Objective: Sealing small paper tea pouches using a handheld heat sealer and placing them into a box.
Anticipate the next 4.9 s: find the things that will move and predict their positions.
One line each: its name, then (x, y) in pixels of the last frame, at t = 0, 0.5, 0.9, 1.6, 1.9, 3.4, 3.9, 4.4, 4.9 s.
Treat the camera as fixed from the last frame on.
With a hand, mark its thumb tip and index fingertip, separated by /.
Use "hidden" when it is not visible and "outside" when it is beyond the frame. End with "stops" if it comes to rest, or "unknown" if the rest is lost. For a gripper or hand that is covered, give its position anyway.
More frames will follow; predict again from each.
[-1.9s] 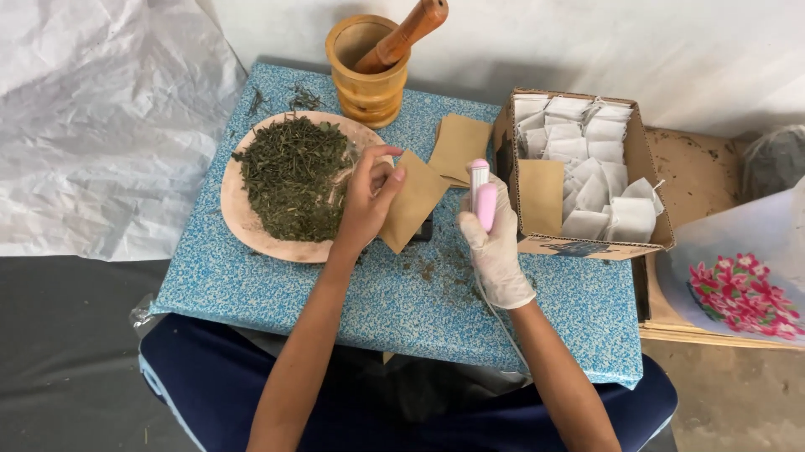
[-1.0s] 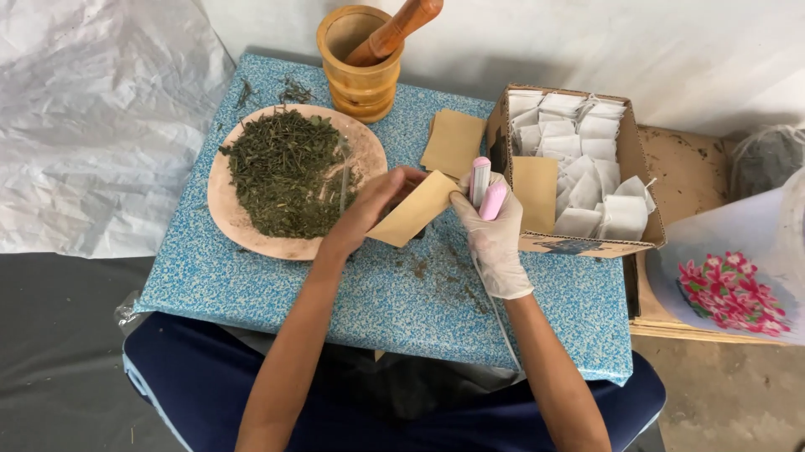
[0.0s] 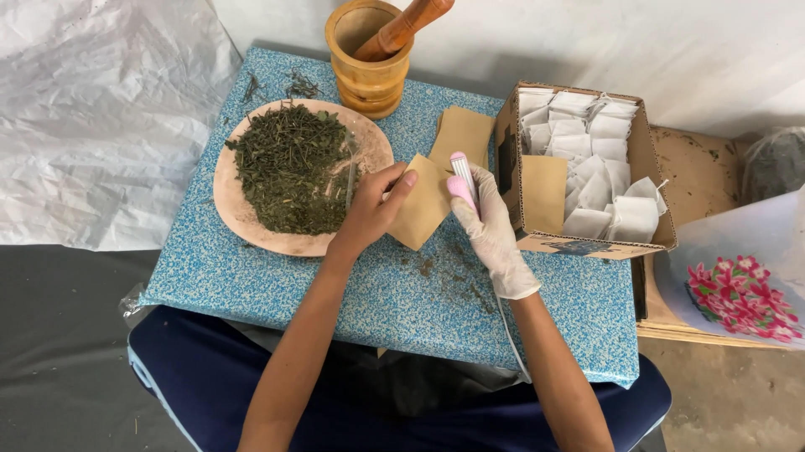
pink handheld heat sealer: (463, 186) (448, 190) stops
left hand: (414, 168)/(404, 201) (419, 174)/(410, 200) (419, 175)/(414, 202) (423, 176)/(430, 189) (423, 175)/(423, 193) (421, 176)/(411, 192) (422, 172)/(409, 187) stops
right hand: (450, 190)/(460, 164) (424, 204)/(442, 165) (421, 199)/(434, 182) (427, 207)/(443, 180) (429, 208)/(441, 194) (434, 200)/(438, 197) (432, 200)/(436, 201) stops

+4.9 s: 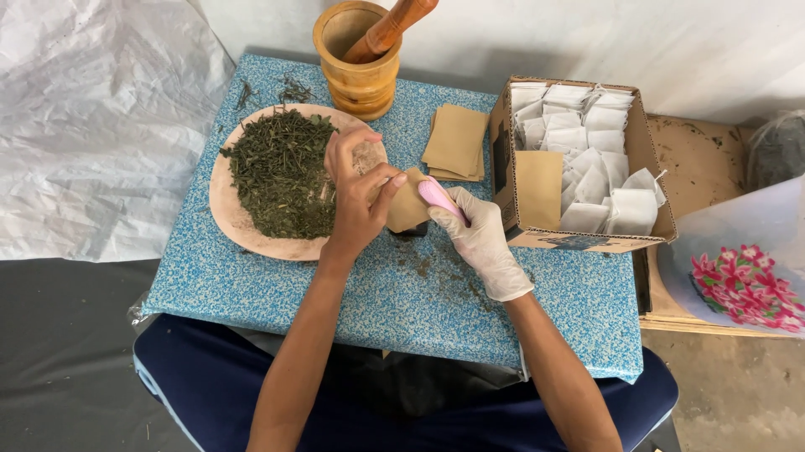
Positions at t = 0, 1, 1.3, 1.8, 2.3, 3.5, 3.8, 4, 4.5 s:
brown paper tea pouch: (407, 202) (405, 198) (405, 197) (404, 197) (400, 201) (395, 195) stops
left hand: (406, 172)/(396, 186) (398, 168)/(389, 182) (396, 168)/(389, 183) (414, 178)/(400, 182) (410, 180)/(396, 193) (396, 172)/(382, 183) (390, 169)/(378, 184) stops

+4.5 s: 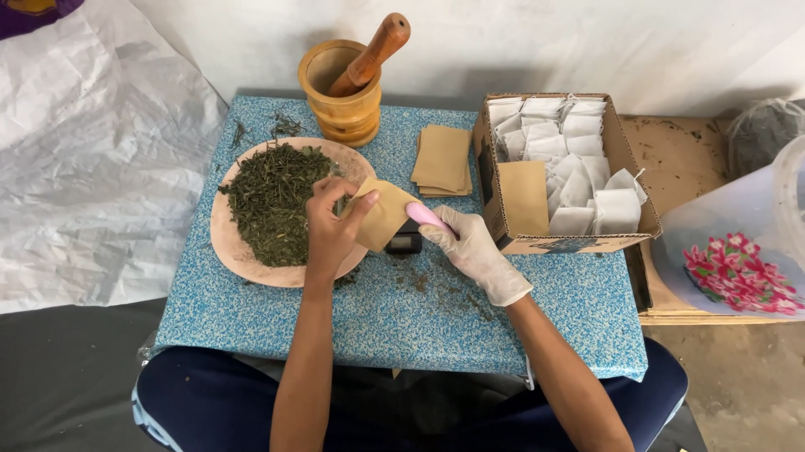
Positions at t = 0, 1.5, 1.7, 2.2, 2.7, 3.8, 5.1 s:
brown paper tea pouch: (382, 212) (410, 232) (415, 233) (416, 227) (408, 220) (411, 231) (406, 226)
pink handheld heat sealer: (428, 218) (466, 204) (470, 202) (477, 197) (447, 202) (431, 212) (429, 215)
left hand: (376, 193)/(362, 207) (399, 198)/(401, 197) (398, 199)/(401, 192) (410, 211)/(412, 216) (399, 202)/(395, 220) (401, 204)/(413, 206) (400, 200)/(402, 214)
right hand: (413, 222)/(420, 228) (437, 211)/(444, 203) (439, 210)/(448, 204) (443, 202)/(454, 195) (425, 217)/(444, 174) (407, 235)/(426, 195) (417, 228)/(435, 223)

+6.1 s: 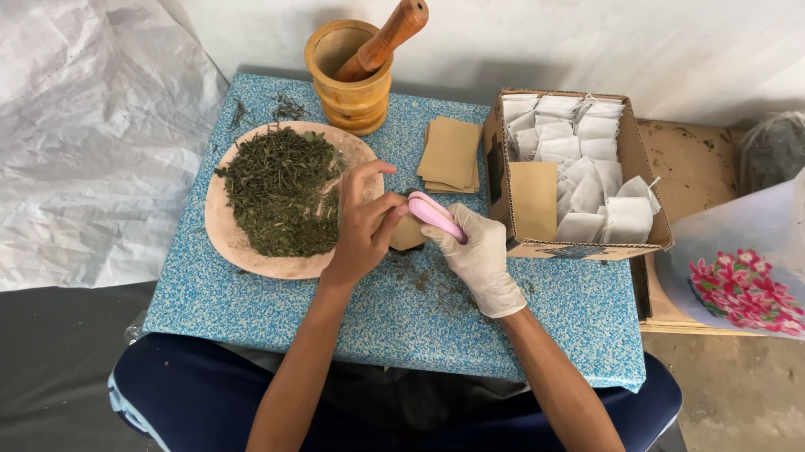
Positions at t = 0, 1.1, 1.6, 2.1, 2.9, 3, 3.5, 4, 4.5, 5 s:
brown paper tea pouch: (409, 229) (405, 226) (404, 225) (402, 223) (398, 221) (398, 221) (398, 219) (392, 217) (387, 214) (385, 209)
left hand: (407, 201)/(403, 215) (400, 198)/(397, 213) (398, 196)/(394, 212) (396, 194)/(395, 207) (389, 194)/(393, 204) (389, 195)/(391, 204) (388, 194)/(386, 205) (378, 189)/(376, 203) (373, 187)/(369, 202) (364, 181)/(364, 200)

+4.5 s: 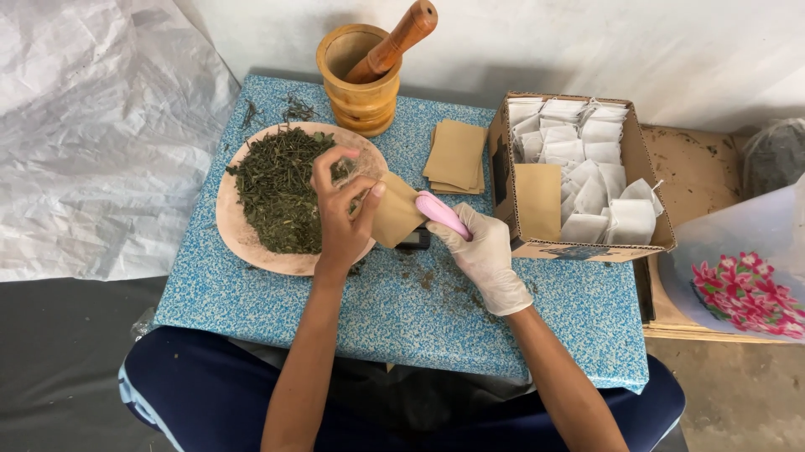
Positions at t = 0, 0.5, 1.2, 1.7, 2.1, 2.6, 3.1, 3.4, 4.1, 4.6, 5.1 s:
brown paper tea pouch: (394, 211) (392, 206) (406, 222) (407, 245) (421, 220) (417, 216) (419, 224) (419, 226) (415, 226) stops
pink handheld heat sealer: (441, 216) (440, 214) (469, 200) (475, 208) (492, 198) (466, 195) (444, 208) stops
left hand: (381, 184)/(377, 199) (372, 179)/(372, 197) (394, 189)/(404, 199) (431, 217)/(442, 206) (422, 210)/(429, 210) (413, 199)/(405, 220) (419, 199)/(415, 222) (419, 201)/(415, 221) (419, 205)/(414, 213) (421, 206)/(414, 216) (420, 207)/(420, 213)
right hand: (429, 223)/(448, 228) (430, 223)/(450, 228) (460, 222)/(451, 212) (432, 219)/(451, 208) (447, 209)/(464, 200) (456, 214)/(460, 184) (421, 230)/(442, 196) (422, 230)/(444, 202) (424, 227)/(441, 212) (422, 223)/(436, 214) (421, 224)/(435, 220)

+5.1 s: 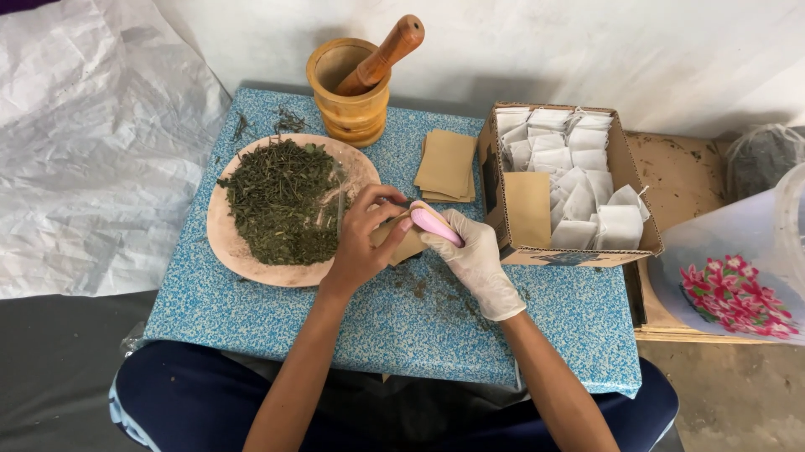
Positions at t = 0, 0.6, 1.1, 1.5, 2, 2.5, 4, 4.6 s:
brown paper tea pouch: (402, 240) (402, 240) (403, 235) (399, 235) (396, 233) (394, 229) (390, 218) (391, 217)
left hand: (411, 217)/(411, 224) (408, 213)/(403, 225) (403, 211)/(399, 223) (398, 208)/(393, 222) (393, 206)/(388, 220) (386, 203)/(382, 218) (365, 197)/(356, 179) (367, 194)/(379, 194)
right hand: (413, 234)/(427, 229) (419, 234)/(433, 235) (417, 236)/(429, 237) (418, 235)/(431, 236) (415, 234)/(428, 235) (418, 236)/(431, 238) (427, 235)/(454, 191) (424, 227)/(427, 225)

